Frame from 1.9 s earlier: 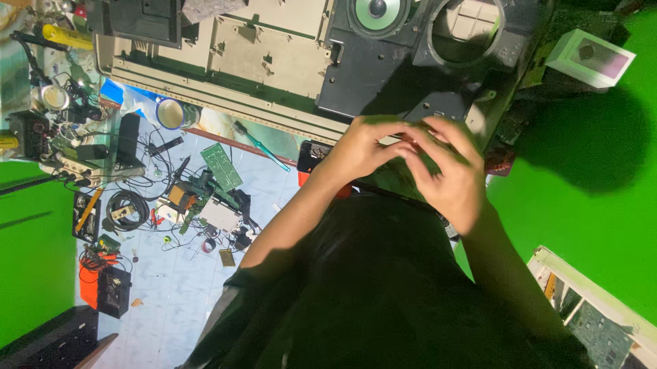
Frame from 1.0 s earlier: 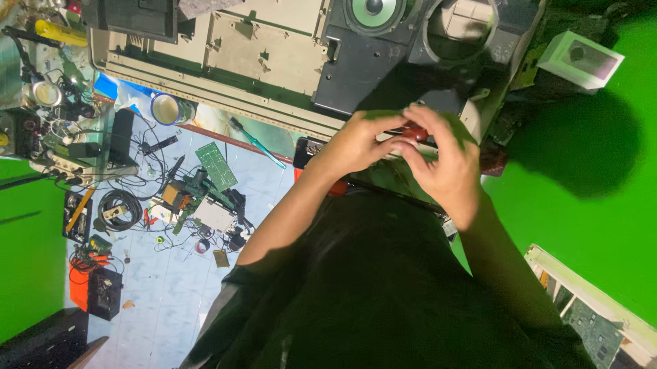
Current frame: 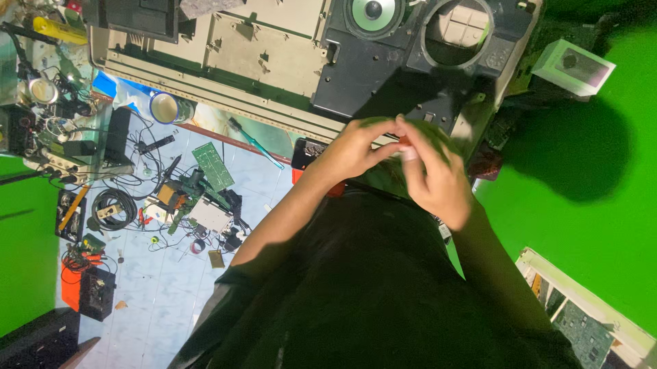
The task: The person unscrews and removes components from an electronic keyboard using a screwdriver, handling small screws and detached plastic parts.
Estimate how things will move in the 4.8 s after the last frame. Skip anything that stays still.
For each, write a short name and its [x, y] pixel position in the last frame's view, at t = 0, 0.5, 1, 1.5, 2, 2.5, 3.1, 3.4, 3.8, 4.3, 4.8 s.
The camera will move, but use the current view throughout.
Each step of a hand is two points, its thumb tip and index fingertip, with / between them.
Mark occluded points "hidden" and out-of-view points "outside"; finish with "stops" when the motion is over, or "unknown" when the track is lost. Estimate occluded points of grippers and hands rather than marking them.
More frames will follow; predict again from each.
red-handled screwdriver: [404, 140] [409, 135] [410, 138] [403, 137] [406, 135] [410, 134] [411, 132] [411, 125] [402, 128] [409, 131] [414, 134]
left hand: [400, 147]/[404, 129] [399, 140]/[404, 125] [400, 144]/[405, 125] [403, 147]/[410, 127] [405, 146]/[411, 127] [407, 143]/[415, 123] [405, 144]/[412, 128] [405, 138]/[413, 117] [405, 137]/[407, 117] [402, 138]/[407, 126] [398, 141]/[406, 133]
right hand: [409, 147]/[402, 118] [401, 133]/[421, 113] [401, 141]/[409, 116] [402, 141]/[408, 125] [405, 133]/[408, 116] [412, 138]/[411, 120] [414, 139]/[412, 107] [411, 127]/[416, 104] [407, 137]/[401, 103] [411, 135]/[416, 112] [421, 137]/[421, 120]

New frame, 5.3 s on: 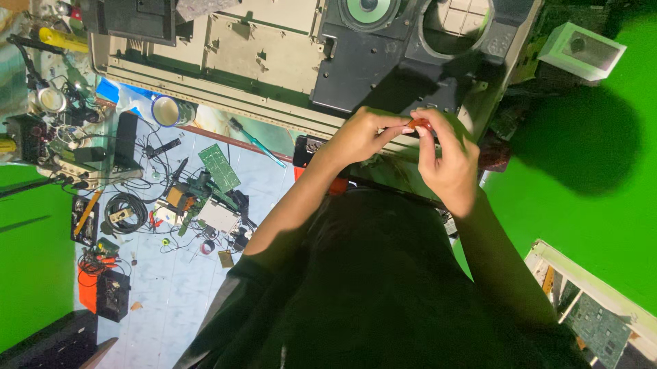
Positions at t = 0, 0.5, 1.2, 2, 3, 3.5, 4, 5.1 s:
red-handled screwdriver: [418, 124] [420, 124] [415, 124] [432, 124] [432, 131] [443, 120] [450, 121] [349, 189]
left hand: [405, 131]/[412, 122] [402, 130]/[410, 122] [401, 129]/[408, 123] [366, 127]/[362, 121] [373, 132]/[364, 124] [381, 131]/[371, 129] [382, 134]/[376, 130] [309, 179]/[304, 180]
right hand: [425, 126]/[423, 108] [429, 124]/[430, 110] [423, 125]/[423, 111] [438, 125]/[442, 115] [431, 130]/[439, 121] [434, 122]/[441, 110] [440, 122]/[448, 113] [319, 186]/[318, 170]

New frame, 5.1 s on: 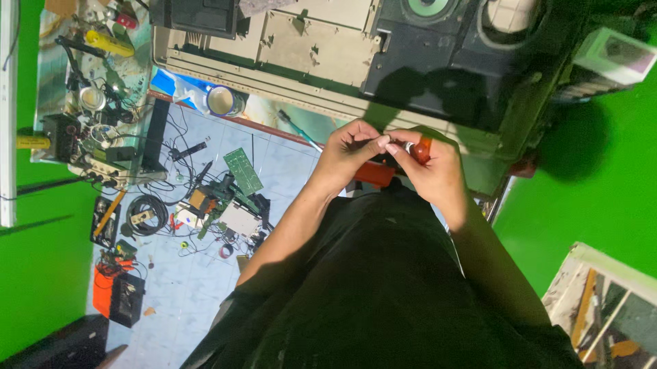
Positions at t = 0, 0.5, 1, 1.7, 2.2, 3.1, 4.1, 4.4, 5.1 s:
red-handled screwdriver: [421, 151] [385, 138] [419, 161] [512, 129] [536, 111] [508, 123] [501, 122] stops
left hand: [384, 140]/[379, 141] [329, 135]/[334, 130] [354, 167]/[363, 154] [449, 143]/[453, 134] [451, 118]/[465, 108] [444, 127]/[458, 116] [444, 120]/[459, 107] stops
right hand: [392, 148]/[392, 134] [367, 139]/[375, 129] [408, 155]/[401, 155] [497, 131]/[516, 114] [532, 117]/[538, 98] [504, 130]/[507, 115] [497, 130]/[501, 115] [497, 126]/[500, 112] [495, 125]/[499, 110]

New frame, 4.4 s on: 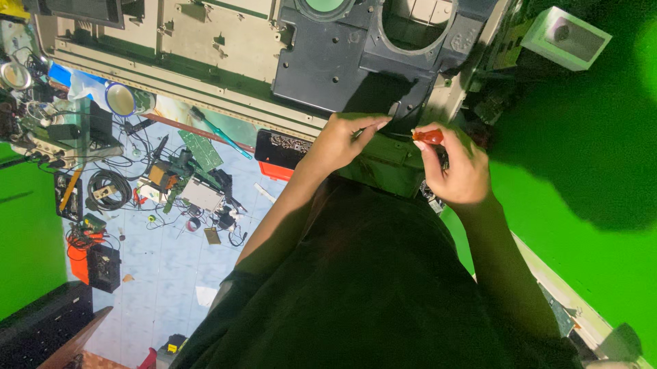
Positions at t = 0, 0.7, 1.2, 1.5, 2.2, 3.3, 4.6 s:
red-handled screwdriver: [426, 136] [425, 134] [407, 139] [409, 154] [428, 154] [410, 145] [410, 139]
left hand: [377, 128]/[390, 116] [376, 129]/[389, 116] [399, 146]/[410, 119] [404, 158]/[419, 142] [416, 159]/[417, 142] [414, 155]/[418, 138] [409, 146]/[410, 131]
right hand: [423, 143]/[425, 129] [421, 142]/[424, 128] [407, 149]/[406, 133] [406, 159]/[408, 149] [411, 153]/[428, 142] [416, 149]/[417, 136] [412, 138]/[399, 124]

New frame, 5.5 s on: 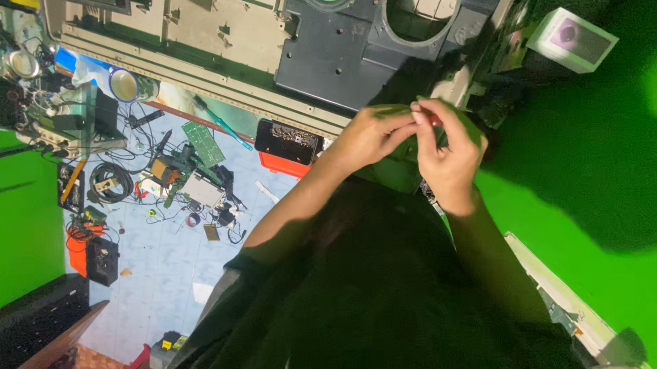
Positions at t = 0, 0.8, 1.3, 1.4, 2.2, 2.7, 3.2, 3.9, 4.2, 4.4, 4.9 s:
red-handled screwdriver: [430, 119] [421, 130] [419, 134] [420, 136] [412, 117] [410, 111] [417, 116] stops
left hand: [418, 130]/[425, 113] [413, 137]/[425, 127] [412, 139]/[421, 130] [412, 140]/[420, 128] [403, 128]/[409, 115] [404, 125]/[410, 110] [407, 131]/[415, 115] [403, 124]/[413, 113] [406, 128]/[413, 121] stops
right hand: [421, 111]/[424, 100] [426, 136]/[419, 113] [425, 135]/[424, 121] [425, 138]/[424, 121] [411, 112]/[406, 104] [411, 103]/[400, 95] [412, 113]/[413, 103] [417, 107]/[416, 96] [427, 115]/[415, 105] [427, 104]/[414, 91] [424, 111]/[417, 99]

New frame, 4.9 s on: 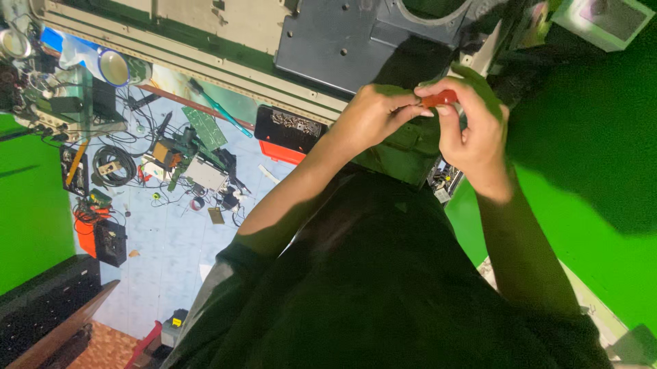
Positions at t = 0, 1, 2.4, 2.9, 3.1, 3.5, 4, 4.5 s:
red-handled screwdriver: [435, 99] [425, 105] [417, 83] [420, 85] [427, 85] [456, 81] [456, 75] [401, 95]
left hand: [423, 112]/[427, 104] [400, 116]/[417, 106] [401, 99]/[409, 90] [404, 102]/[412, 83] [405, 101]/[418, 85] [402, 76]/[418, 59] [409, 99]/[423, 81] [404, 106]/[407, 101]
right hand: [443, 97]/[435, 83] [435, 90]/[424, 80] [422, 87]/[438, 72] [414, 86]/[423, 81] [425, 84]/[425, 78] [476, 73]/[463, 51] [467, 70]/[453, 65] [440, 101]/[432, 125]

